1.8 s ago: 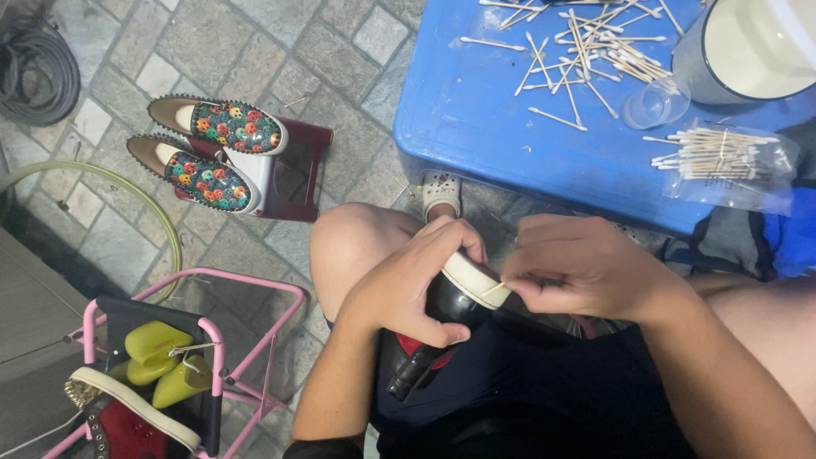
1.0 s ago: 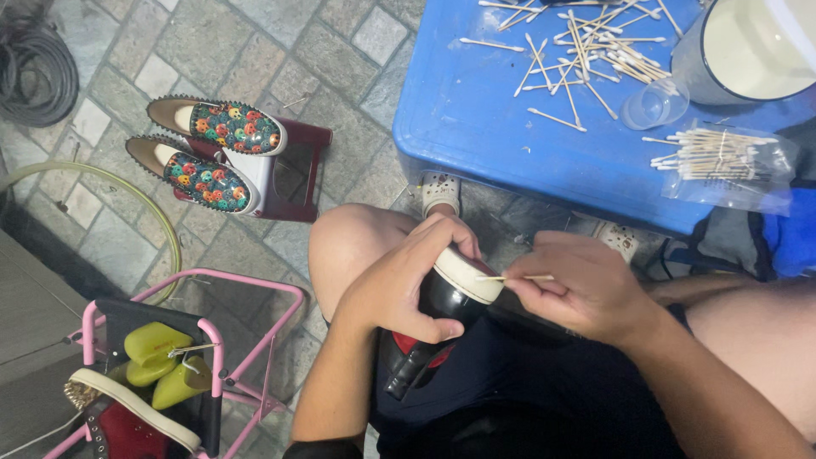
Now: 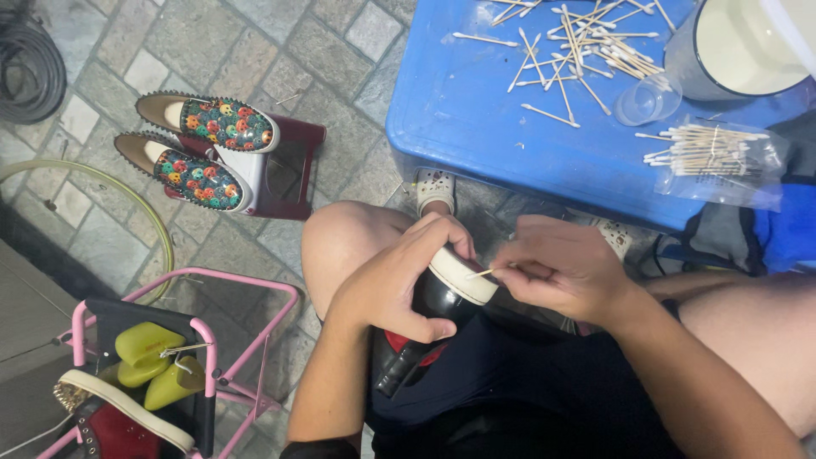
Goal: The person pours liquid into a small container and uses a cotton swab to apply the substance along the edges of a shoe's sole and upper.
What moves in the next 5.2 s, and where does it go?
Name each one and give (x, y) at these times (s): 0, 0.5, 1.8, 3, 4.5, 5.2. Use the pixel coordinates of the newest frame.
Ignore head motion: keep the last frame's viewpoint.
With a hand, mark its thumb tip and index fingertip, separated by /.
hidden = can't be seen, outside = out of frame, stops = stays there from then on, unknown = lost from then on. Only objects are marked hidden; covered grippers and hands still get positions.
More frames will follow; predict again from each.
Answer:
red and black high-top sneaker with white sole: (440, 303) (438, 304) (458, 250) (381, 233) (378, 244) (376, 236)
wooden cotton swab: (497, 269) (471, 219) (521, 197) (470, 275) (456, 266) (444, 303)
left hand: (447, 334)/(465, 255) (447, 340)/(463, 257) (444, 281)/(447, 262) (349, 225)/(338, 235) (339, 240)/(331, 244) (340, 232)/(333, 241)
right hand: (498, 275)/(500, 266) (485, 220)/(476, 221) (529, 210)/(516, 208) (467, 277)/(466, 269) (448, 274)/(443, 272) (440, 296)/(444, 291)

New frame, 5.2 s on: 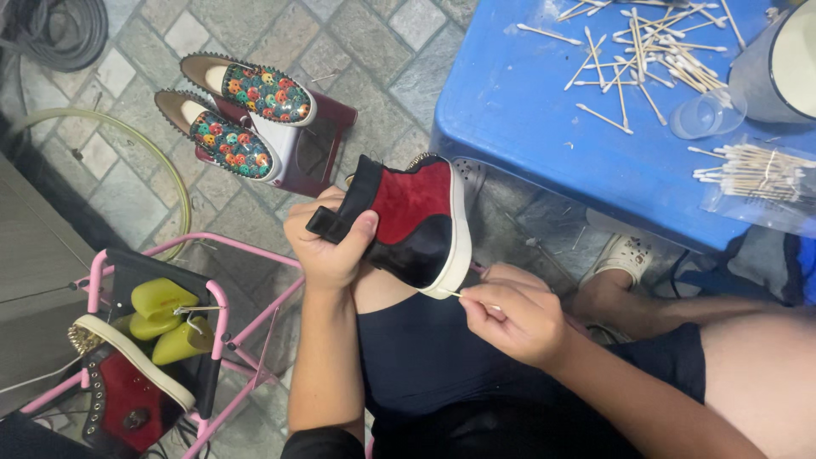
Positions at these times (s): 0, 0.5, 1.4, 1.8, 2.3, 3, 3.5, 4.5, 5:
red and black high-top sneaker with white sole: (408, 223) (406, 215) (406, 207) (408, 209) (406, 209) (422, 196) (442, 185) stops
wooden cotton swab: (469, 298) (542, 248) (776, 104) (748, 104) (757, 101) (520, 233) (530, 208) (519, 210) (520, 203)
left hand: (373, 215)/(364, 223) (368, 205)/(359, 217) (370, 200)/(359, 213) (373, 204)/(363, 213) (368, 202)/(357, 209) (384, 159)/(382, 169) (410, 133)/(408, 154) (401, 139)/(403, 159) (403, 138)/(402, 160)
right hand: (466, 291)/(471, 287) (542, 249)/(549, 239) (764, 105)/(783, 98) (749, 108)/(759, 103) (755, 117)/(767, 112) (518, 240)/(524, 228) (524, 216)/(526, 205) (520, 210)/(520, 199) (518, 205)/(522, 195)

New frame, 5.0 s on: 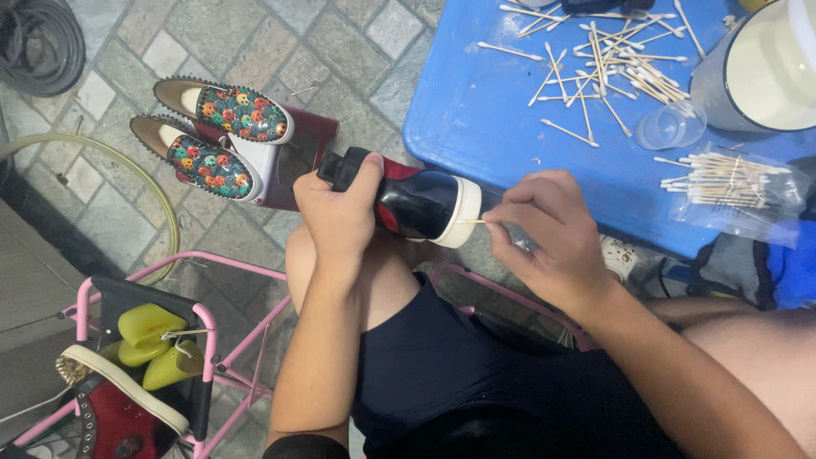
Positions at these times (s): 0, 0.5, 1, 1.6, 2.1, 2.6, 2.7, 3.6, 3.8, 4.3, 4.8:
wooden cotton swab: (492, 222) (494, 226) (488, 239) (492, 232) (504, 220) (501, 229) (495, 236) (493, 217) (492, 226) (491, 236) (736, 131)
right hand: (491, 223)/(493, 214) (493, 232)/(489, 222) (488, 239)/(486, 231) (493, 232)/(496, 225) (501, 226)/(505, 221) (498, 229)/(505, 223) (496, 231)/(503, 226) (494, 225)/(491, 215) (495, 229)/(492, 219) (497, 237)/(497, 231) (740, 168)/(732, 155)

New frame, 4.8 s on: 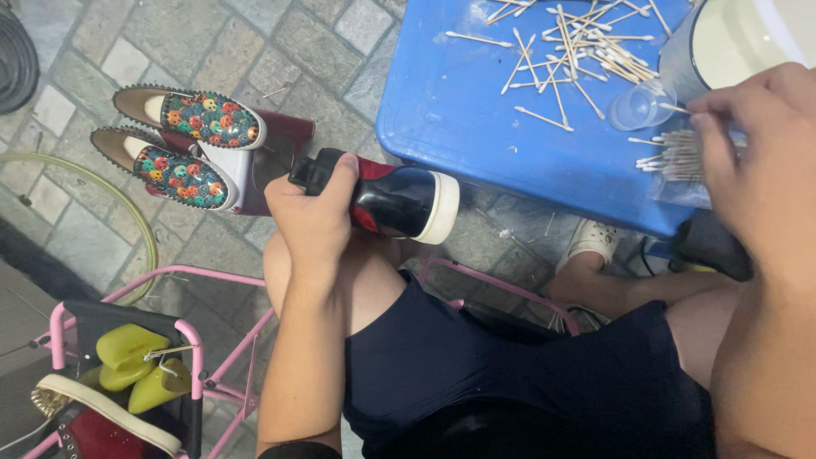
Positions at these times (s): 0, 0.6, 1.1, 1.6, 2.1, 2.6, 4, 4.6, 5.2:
wooden cotton swab: (689, 111) (666, 94) (492, 197) (487, 183) (485, 193) (477, 203) (496, 187) (490, 202) (487, 199)
left hand: (348, 159)/(351, 176) (351, 162)/(354, 183) (353, 142)/(359, 166) (358, 136)/(364, 158) stops
right hand: (695, 146)/(687, 134) (682, 115)/(674, 92) (503, 202)/(500, 193) (488, 187)/(488, 179) (481, 192)/(484, 185) (467, 204)/(474, 197) (479, 194)/(485, 188) (483, 203)/(489, 198) (479, 202)/(482, 200)

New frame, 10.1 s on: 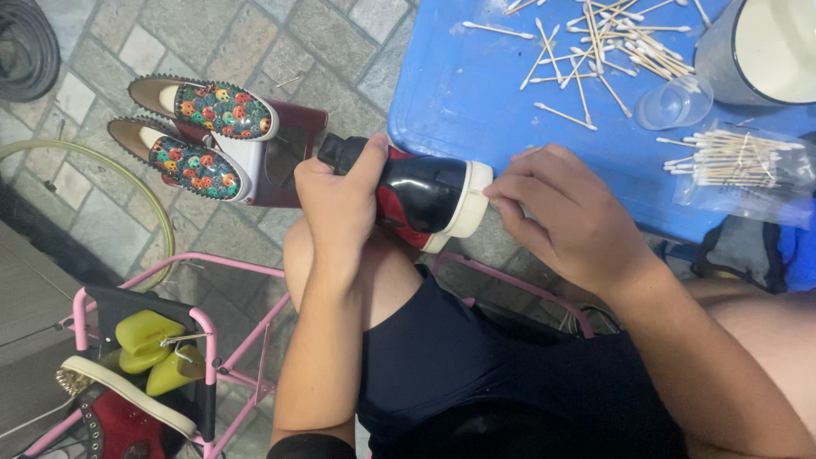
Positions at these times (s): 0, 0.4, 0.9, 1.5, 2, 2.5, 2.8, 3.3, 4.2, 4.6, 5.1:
red and black high-top sneaker with white sole: (416, 194) (417, 194) (416, 192) (417, 194) (427, 218) (448, 242) (463, 252) (459, 246) (461, 253) stops
wooden cotton swab: (497, 195) (494, 213) (501, 215) (507, 189) (532, 146) (540, 143) stops
left hand: (379, 134)/(385, 156) (380, 134)/(385, 157) (378, 138)/(383, 161) (380, 141)/(386, 161) (389, 153)/(407, 166) (379, 181)/(376, 189) (455, 147)/(447, 146) (484, 138)/(464, 154) (499, 133)/(464, 154) (498, 131)/(465, 154) (502, 131)/(472, 151)
right hand: (492, 211)/(492, 197) (492, 222)/(487, 207) (503, 218)/(499, 204) (507, 200)/(504, 188) (533, 230)/(545, 151) (478, 293)/(499, 203) (484, 280)/(483, 210) (481, 269)/(483, 207) (656, 220)/(655, 207) (708, 157)/(709, 146) (737, 131)/(739, 131)

